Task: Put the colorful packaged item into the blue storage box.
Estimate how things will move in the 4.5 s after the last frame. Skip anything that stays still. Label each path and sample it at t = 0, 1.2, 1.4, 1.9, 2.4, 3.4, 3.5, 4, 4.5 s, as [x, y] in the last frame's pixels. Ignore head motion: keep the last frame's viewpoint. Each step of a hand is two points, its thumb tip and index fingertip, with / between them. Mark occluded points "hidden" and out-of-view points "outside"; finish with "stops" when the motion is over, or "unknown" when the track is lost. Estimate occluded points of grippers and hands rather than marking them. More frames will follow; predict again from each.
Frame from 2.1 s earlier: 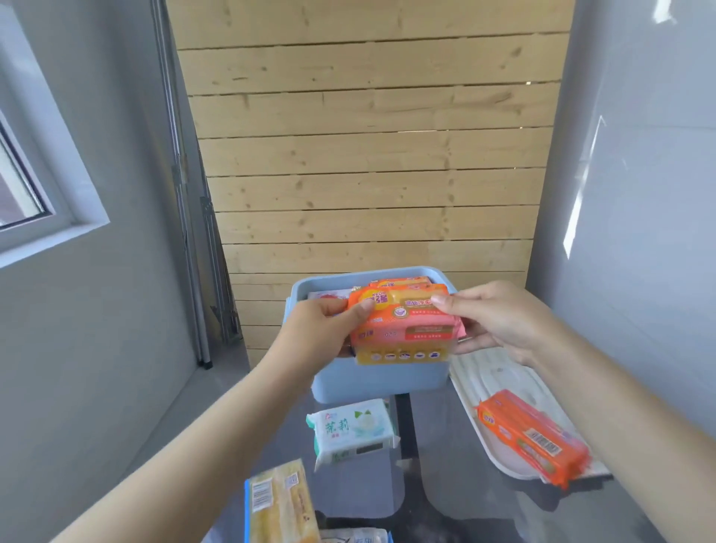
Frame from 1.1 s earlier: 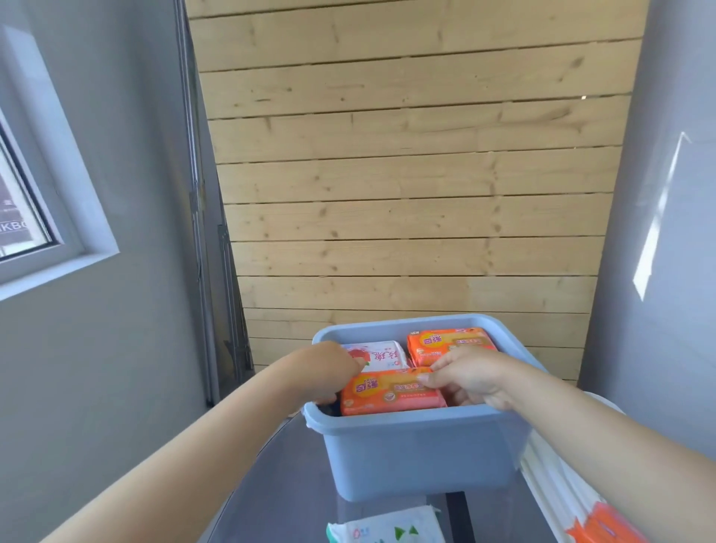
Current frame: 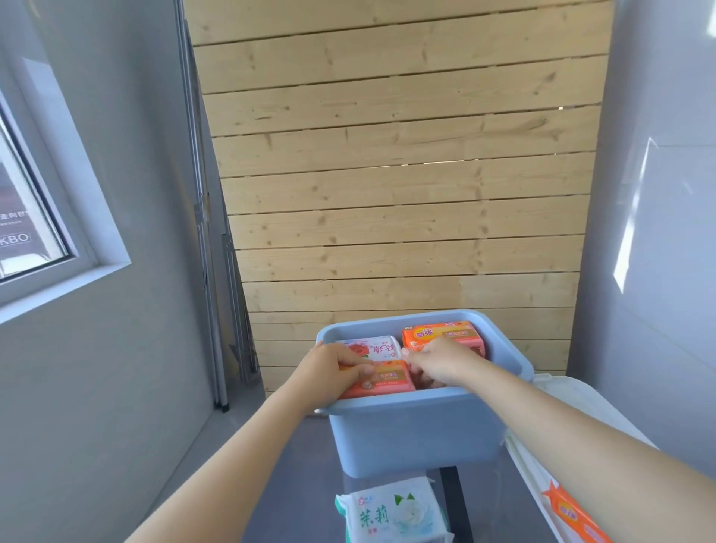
white and green soap pack: [393, 515] [369, 511] outside outside outside [455, 322] [458, 335] [454, 375] [449, 383]
yellow soap pack with blue edges: outside outside outside outside outside [460, 360] [466, 373] hidden hidden
left hand: [375, 368]/[378, 368] [334, 497]/[337, 473] [321, 538]/[327, 506] outside outside [433, 306]/[424, 327] [440, 322]/[424, 351] [442, 362]/[411, 373] [460, 367]/[446, 358]
right hand: [399, 347]/[415, 375] [391, 539]/[413, 537] outside outside outside [493, 308]/[495, 321] [487, 311]/[494, 325] [475, 355]/[498, 356] [459, 359]/[446, 370]

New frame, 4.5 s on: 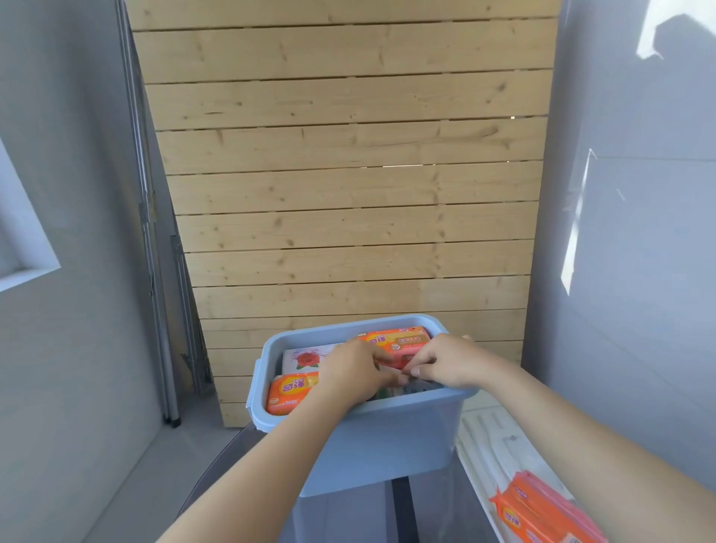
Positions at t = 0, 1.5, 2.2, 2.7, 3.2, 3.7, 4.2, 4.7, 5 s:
long orange soap pack: [546, 515] [546, 515] [546, 515] [554, 537] [542, 461] [421, 359] [399, 390] stops
left hand: [409, 373]/[398, 363] [382, 353]/[395, 380] [460, 402]/[482, 422] [517, 478]/[530, 495] [502, 440]/[514, 422] [399, 352]/[394, 359] [386, 378]/[385, 388] [382, 362]/[381, 373] [375, 361]/[373, 373]
right hand: [409, 365]/[397, 376] [402, 369]/[393, 393] [499, 434]/[484, 430] outside/[533, 504] [547, 495]/[517, 425] [428, 374]/[392, 336] [420, 376]/[401, 371] [401, 357]/[398, 372] [406, 351]/[396, 366]

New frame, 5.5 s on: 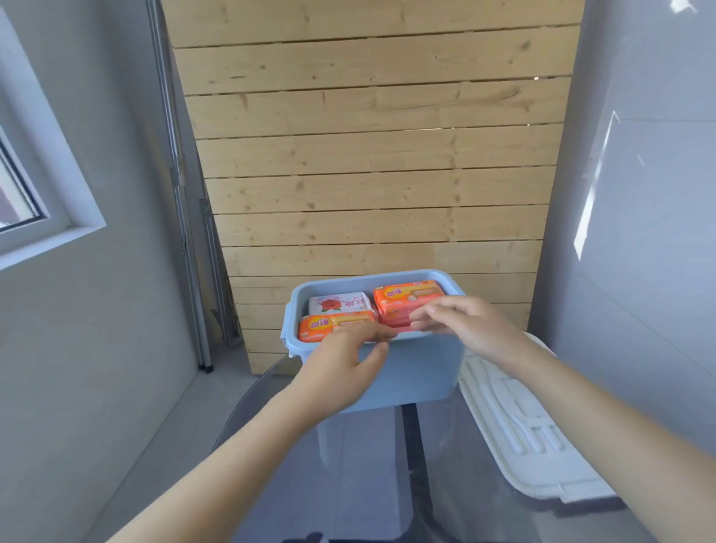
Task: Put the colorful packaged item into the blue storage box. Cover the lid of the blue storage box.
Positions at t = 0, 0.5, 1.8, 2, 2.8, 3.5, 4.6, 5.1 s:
blue and green soap pack: hidden outside [425, 310] [426, 322] [421, 327] stops
white storage box lid: [530, 419] [530, 419] [530, 419] [530, 419] [530, 419] [549, 394] [439, 246] [360, 270]
left hand: [384, 340]/[400, 331] outside/[371, 534] [425, 325]/[428, 287] [425, 328]/[430, 309] [487, 367]/[502, 353] [525, 418]/[518, 391] [422, 279]/[396, 313] [277, 271]/[287, 274]
right hand: [427, 305]/[407, 317] [396, 514]/[376, 534] [472, 329]/[458, 308] [470, 331]/[457, 308] [525, 372]/[514, 350] [644, 419]/[630, 394] [553, 270]/[547, 242] [445, 269]/[464, 239]

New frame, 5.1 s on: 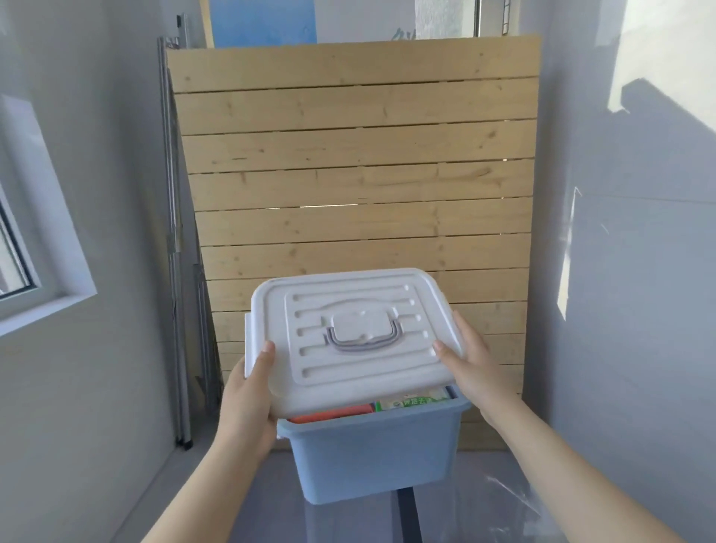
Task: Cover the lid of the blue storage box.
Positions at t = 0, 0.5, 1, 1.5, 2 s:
white storage box lid: [351, 338] [365, 378] stops
left hand: [269, 344]/[279, 346] [287, 385]/[288, 400] [292, 388]/[280, 370] [289, 387]/[280, 405] [286, 384]/[279, 399]
right hand: [433, 338]/[449, 307] [443, 367]/[443, 371] [443, 367]/[450, 362] [436, 370]/[455, 377] [450, 365]/[464, 382]

